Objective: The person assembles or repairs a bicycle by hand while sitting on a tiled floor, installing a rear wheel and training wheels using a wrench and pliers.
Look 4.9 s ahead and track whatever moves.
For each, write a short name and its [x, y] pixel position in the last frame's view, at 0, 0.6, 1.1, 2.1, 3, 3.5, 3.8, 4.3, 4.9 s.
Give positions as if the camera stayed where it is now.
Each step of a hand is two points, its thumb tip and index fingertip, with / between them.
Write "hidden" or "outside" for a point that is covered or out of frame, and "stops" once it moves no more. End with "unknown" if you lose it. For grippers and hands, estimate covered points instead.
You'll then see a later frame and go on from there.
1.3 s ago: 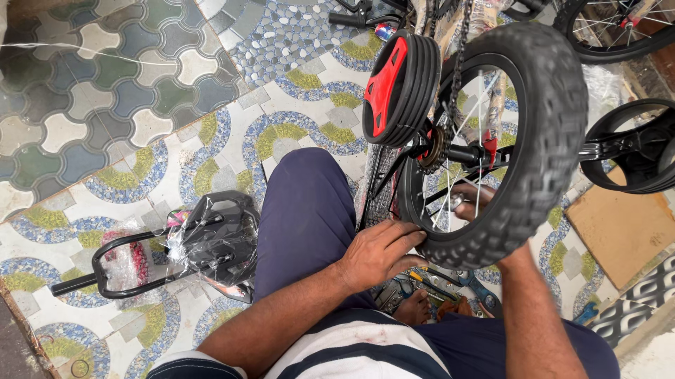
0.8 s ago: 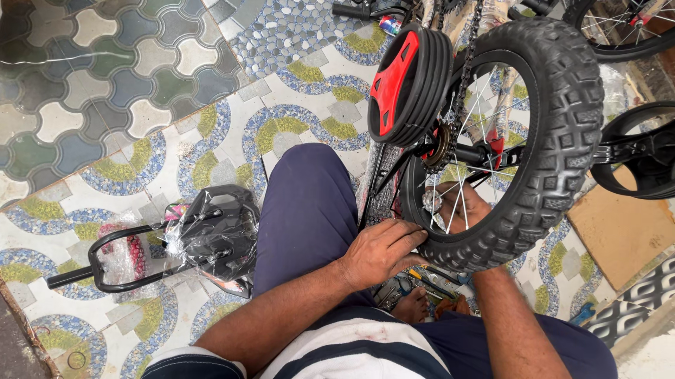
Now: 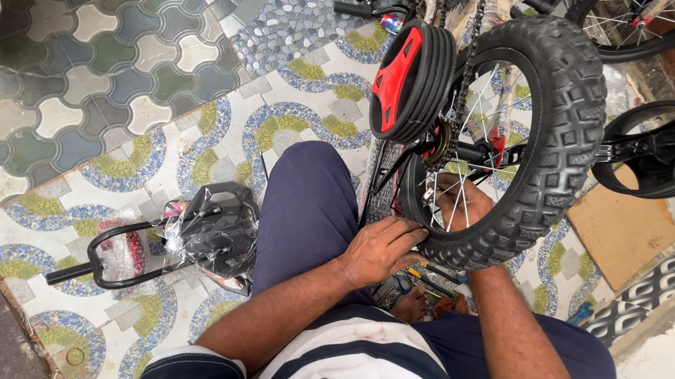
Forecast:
bicycle rear wheel with knobby black tire: [501, 144] [503, 145] [499, 149] [502, 146] [506, 144] [501, 141] [481, 143] [488, 142] [470, 143]
small silver spoke wrench: [430, 196] [431, 199] [455, 195] [434, 208] [485, 245] [529, 277] [474, 269] hidden hidden
left hand: [423, 263]/[423, 232] [423, 265]/[424, 233] [431, 268]/[432, 227] [410, 250]/[415, 217] [414, 172]/[392, 167] [412, 173]/[384, 174] stops
right hand: [439, 194]/[439, 179] [436, 205]/[441, 186] [463, 194]/[467, 181] [436, 217]/[445, 196] [553, 229]/[530, 228] [486, 252]/[511, 232] [457, 258]/[468, 243] [545, 175]/[533, 143] [451, 256]/[447, 250]

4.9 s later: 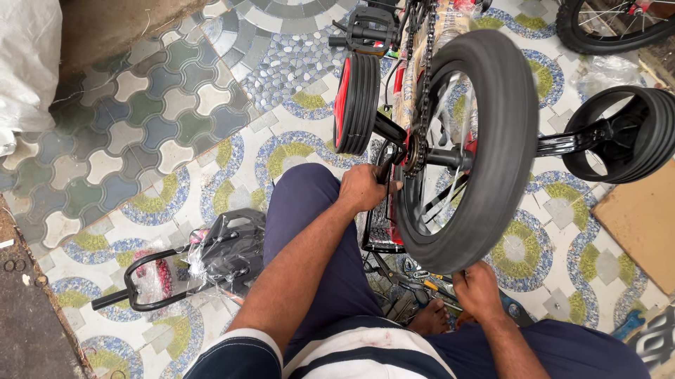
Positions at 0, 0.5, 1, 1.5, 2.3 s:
right hand: [458, 267]/[454, 261] [451, 270]/[450, 265] [416, 274]/[436, 258] [407, 273]/[437, 253] [408, 272]/[435, 258]

